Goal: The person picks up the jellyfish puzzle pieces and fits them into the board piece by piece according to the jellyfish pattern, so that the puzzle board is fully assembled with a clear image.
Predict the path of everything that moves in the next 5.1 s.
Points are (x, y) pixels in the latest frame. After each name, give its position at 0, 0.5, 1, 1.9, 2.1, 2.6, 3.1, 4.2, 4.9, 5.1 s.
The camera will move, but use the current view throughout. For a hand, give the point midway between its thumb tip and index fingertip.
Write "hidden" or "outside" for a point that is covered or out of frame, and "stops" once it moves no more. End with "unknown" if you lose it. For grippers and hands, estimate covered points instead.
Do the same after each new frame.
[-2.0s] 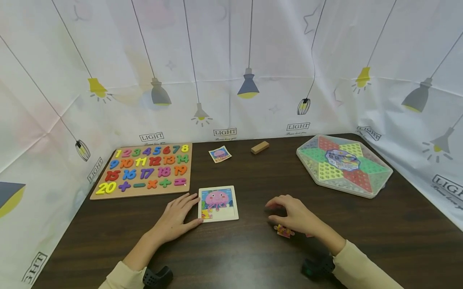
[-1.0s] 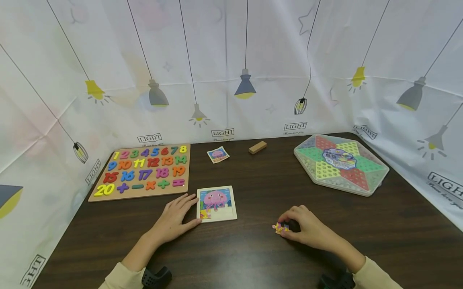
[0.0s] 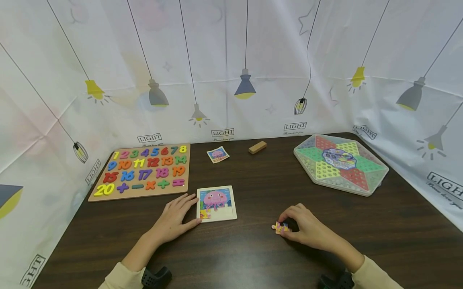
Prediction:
orange and purple jigsaw piece: (281, 228) (274, 222) (258, 215) (224, 210) (217, 211) stops
right hand: (286, 226) (280, 220) (264, 212) (231, 208) (226, 208) (223, 209) (223, 209) (235, 207) (262, 210) (271, 212)

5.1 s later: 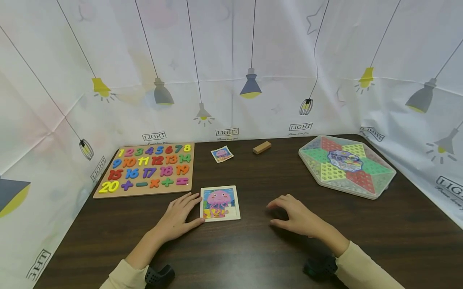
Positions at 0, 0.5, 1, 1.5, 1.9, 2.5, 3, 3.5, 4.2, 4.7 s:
blue and yellow jigsaw piece: (312, 229) (312, 229) (312, 229) (314, 231) (313, 230) (300, 221) (280, 215) (258, 212) (234, 209) (230, 210)
right hand: (275, 213) (298, 216) (310, 228) (313, 231) (312, 231) (300, 221) (280, 215) (260, 211) (237, 209) (233, 209)

